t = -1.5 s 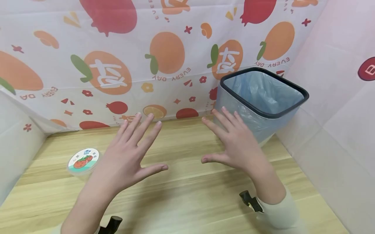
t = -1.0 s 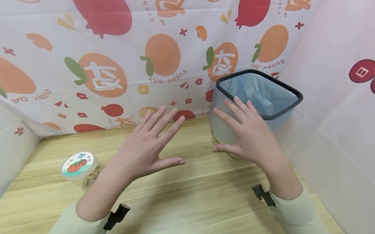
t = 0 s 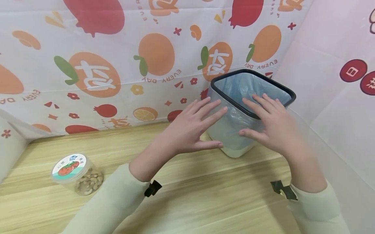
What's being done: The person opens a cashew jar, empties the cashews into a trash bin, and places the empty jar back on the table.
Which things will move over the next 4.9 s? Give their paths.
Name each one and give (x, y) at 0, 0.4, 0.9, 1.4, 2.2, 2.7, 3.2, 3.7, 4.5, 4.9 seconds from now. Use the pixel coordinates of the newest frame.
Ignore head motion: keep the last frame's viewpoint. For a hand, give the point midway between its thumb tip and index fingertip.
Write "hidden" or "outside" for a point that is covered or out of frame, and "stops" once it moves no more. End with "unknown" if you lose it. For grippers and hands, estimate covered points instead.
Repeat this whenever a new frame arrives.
trash bin with black rim and blue liner: (246, 109) (246, 109) (246, 109) (245, 107) (240, 113) (230, 115) (221, 115) (211, 119) (194, 120) (189, 119)
left hand: (215, 128) (236, 120) (250, 117) (245, 118) (237, 117) (224, 119) (212, 120) (199, 124) (180, 127) (172, 127)

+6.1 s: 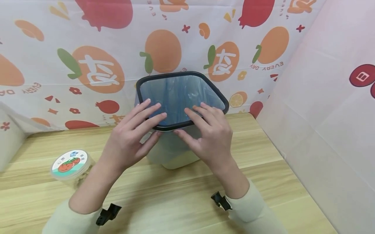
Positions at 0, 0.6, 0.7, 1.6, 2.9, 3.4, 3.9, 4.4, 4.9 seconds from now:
trash bin with black rim and blue liner: (179, 117) (171, 114) (169, 114) (165, 117) (165, 114) stops
left hand: (154, 124) (141, 119) (139, 119) (130, 123) (135, 119) (135, 115) (117, 133) (84, 151) (85, 160)
right hand: (170, 121) (158, 118) (156, 119) (152, 122) (170, 115) (170, 112) (165, 121) (122, 163) (96, 174)

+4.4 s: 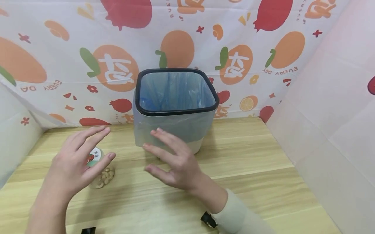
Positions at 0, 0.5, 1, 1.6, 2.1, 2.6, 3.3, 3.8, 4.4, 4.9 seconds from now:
clear plastic cashew jar: (100, 174) (100, 174) (100, 174) (102, 172) (109, 172) (123, 173) (159, 173) (178, 170) (183, 165) (187, 168)
round jar lid with printed label: (90, 158) (90, 158) (90, 158) (92, 154) (97, 157) (107, 165) (156, 174) (180, 178) (175, 160) (170, 159)
left hand: (100, 143) (98, 153) (97, 157) (97, 157) (102, 159) (114, 163) (148, 169) (167, 166) (166, 161) (168, 164)
right hand: (134, 158) (108, 166) (99, 168) (93, 167) (98, 167) (112, 168) (141, 170) (156, 167) (163, 166) (169, 166)

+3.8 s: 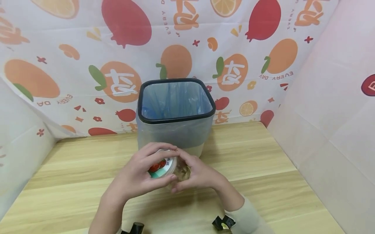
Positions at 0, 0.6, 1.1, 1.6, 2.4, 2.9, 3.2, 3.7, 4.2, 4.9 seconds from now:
clear plastic cashew jar: (176, 171) (180, 167) (183, 169) (183, 168) (180, 164) (184, 173) (183, 171) (180, 164) (183, 172) (181, 165)
round jar lid with printed label: (162, 166) (162, 162) (163, 165) (163, 166) (163, 159) (163, 163) (163, 162) (162, 157) (162, 164) (162, 158)
left hand: (167, 168) (166, 164) (167, 165) (169, 164) (165, 153) (168, 163) (168, 161) (165, 154) (169, 163) (165, 154)
right hand: (158, 170) (164, 169) (169, 169) (168, 170) (163, 166) (166, 171) (165, 171) (162, 166) (165, 170) (163, 166)

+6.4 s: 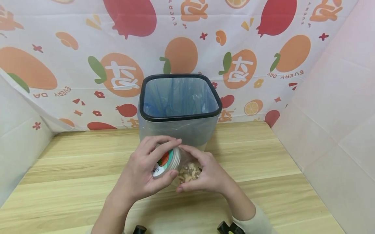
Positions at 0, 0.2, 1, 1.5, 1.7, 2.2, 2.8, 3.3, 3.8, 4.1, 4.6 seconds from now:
left hand: (170, 157) (170, 158) (170, 165) (169, 159) (169, 161) (169, 164) (167, 157) (169, 166) (168, 163) (167, 161) (168, 164)

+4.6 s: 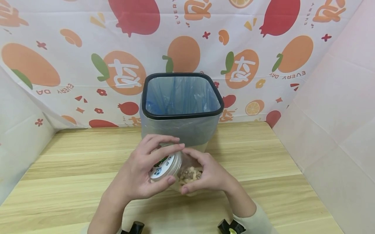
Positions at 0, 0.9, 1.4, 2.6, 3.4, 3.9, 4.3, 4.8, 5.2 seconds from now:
clear plastic cashew jar: (187, 173) (186, 171) (187, 172) (185, 168) (181, 162) (185, 156) (186, 155) stops
round jar lid with printed label: (165, 164) (164, 164) (164, 164) (164, 162) (151, 154) (148, 157) (137, 161) (128, 163) (123, 166)
left hand: (171, 162) (171, 158) (173, 165) (170, 156) (156, 144) (153, 147) (142, 153) (130, 157) (125, 162)
right hand: (168, 169) (165, 171) (168, 169) (166, 169) (168, 164) (174, 159) (176, 158) stops

